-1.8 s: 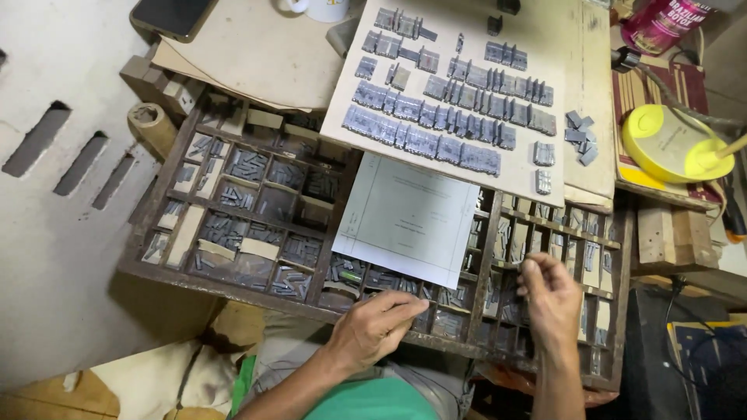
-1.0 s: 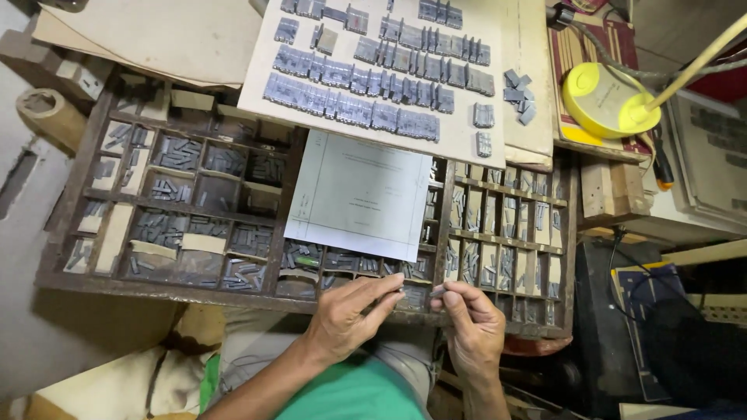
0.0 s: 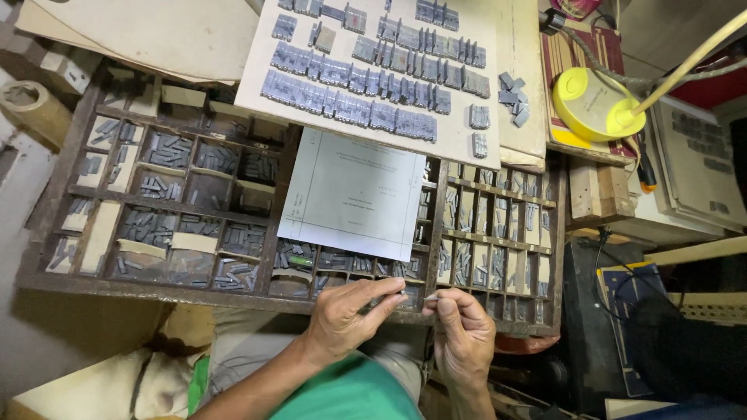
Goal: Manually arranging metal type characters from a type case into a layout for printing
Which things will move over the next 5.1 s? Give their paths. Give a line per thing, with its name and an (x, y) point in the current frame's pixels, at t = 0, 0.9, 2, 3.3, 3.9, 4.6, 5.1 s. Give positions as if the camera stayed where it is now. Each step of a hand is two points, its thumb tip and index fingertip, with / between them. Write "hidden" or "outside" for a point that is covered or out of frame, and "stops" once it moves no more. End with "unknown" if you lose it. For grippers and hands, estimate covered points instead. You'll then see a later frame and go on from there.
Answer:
small row of metal type: (403, 293) (407, 324) (414, 309) (387, 288) (386, 288) (394, 294) (396, 299)
thin metal type piece: hidden hidden hidden hidden (424, 274) (405, 293) hidden
left hand: (404, 302)/(401, 279) (407, 328)/(413, 311) (392, 321)/(408, 304) (385, 295)/(387, 265) (385, 297)/(386, 276) (389, 303)/(391, 283) (390, 305)/(398, 282)
right hand: (444, 303)/(438, 293) (412, 322)/(413, 302) (437, 309)/(430, 303) (453, 215)/(449, 206) (432, 275)/(434, 262) (414, 296)/(406, 294) (423, 292)/(412, 286)

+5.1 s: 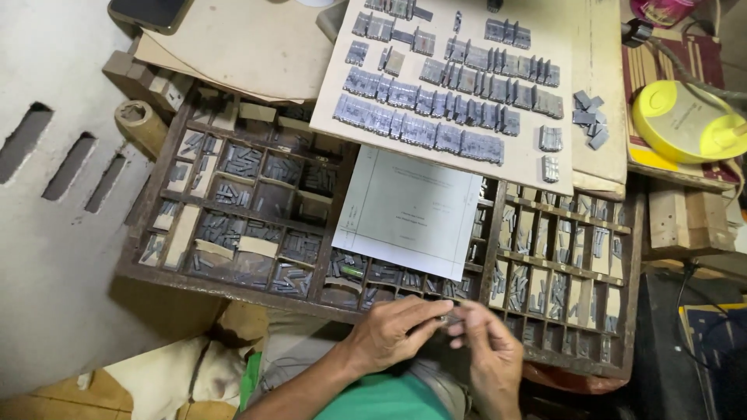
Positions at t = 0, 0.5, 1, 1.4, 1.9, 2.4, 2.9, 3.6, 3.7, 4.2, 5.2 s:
small row of metal type: (445, 318) (440, 311) (431, 309) (437, 313) (438, 310) (438, 310) (448, 310) (444, 314) (438, 309) (435, 308) (443, 327)
thin metal type piece: hidden hidden hidden (497, 278) (504, 305) (475, 313) hidden hidden hidden hidden hidden
left hand: (437, 325)/(448, 302) (436, 319)/(441, 309) (433, 317)/(437, 299) (432, 321)/(440, 312) (434, 320)/(440, 307) (437, 323)/(440, 303) (435, 328)/(445, 309) (436, 324)/(445, 307) (437, 317)/(441, 297) (434, 319)/(435, 293) (438, 336)/(448, 313)
right hand: (473, 314)/(461, 306) (524, 302)/(516, 298) (529, 299)/(520, 293) (499, 296)/(500, 280) (512, 311)/(511, 304) (482, 315)/(477, 317) (451, 318)/(443, 323) (583, 321)/(579, 300) (579, 317)/(578, 303) (563, 324)/(565, 316) (455, 329)/(450, 321)

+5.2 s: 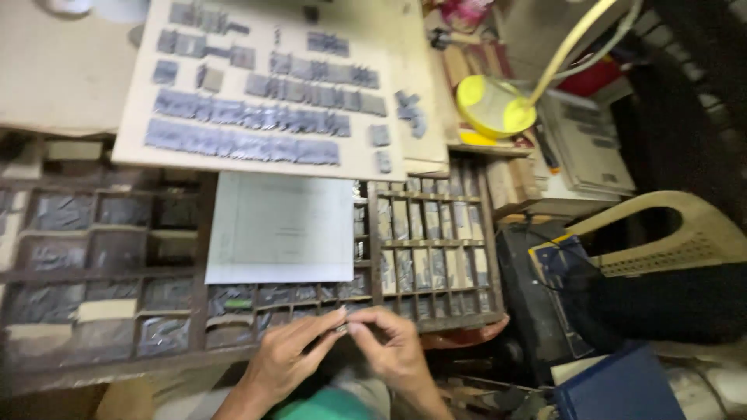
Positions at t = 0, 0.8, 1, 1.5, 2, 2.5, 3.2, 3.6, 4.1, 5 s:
small row of metal type: (342, 328) (342, 316) (343, 317) (341, 312) (344, 317) (357, 318) (350, 322) (342, 322) (349, 332) (347, 324)
thin metal type piece: hidden hidden hidden hidden (429, 287) (403, 305) hidden hidden hidden hidden
left hand: (339, 338)/(342, 312) (329, 335)/(342, 315) (327, 336)/(342, 313) (333, 330)/(341, 312) (345, 330)/(345, 309) (363, 328)/(358, 304) (354, 332)/(348, 302) (348, 330)/(345, 304) (346, 338)/(349, 316) (344, 329)/(345, 303)
right hand: (353, 326)/(348, 319) (459, 248)/(454, 240) (458, 232)/(453, 227) (455, 235)/(455, 235) (430, 293)/(431, 276) (411, 313)/(406, 303) (375, 327)/(364, 307) (367, 330)/(361, 319) (362, 328)/(356, 330) (356, 335)/(362, 317)

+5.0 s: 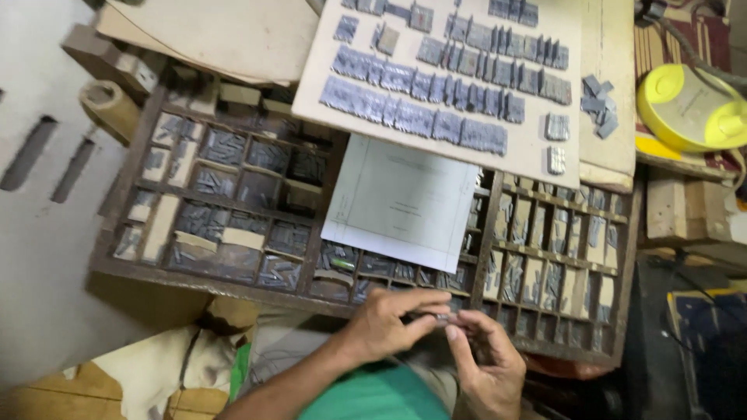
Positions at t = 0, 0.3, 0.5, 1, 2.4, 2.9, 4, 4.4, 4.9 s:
left hand: (441, 321)/(449, 296) (440, 327)/(445, 301) (439, 328)/(446, 301) (439, 327)/(444, 302) (439, 325)/(444, 306) (438, 331)/(446, 312) stops

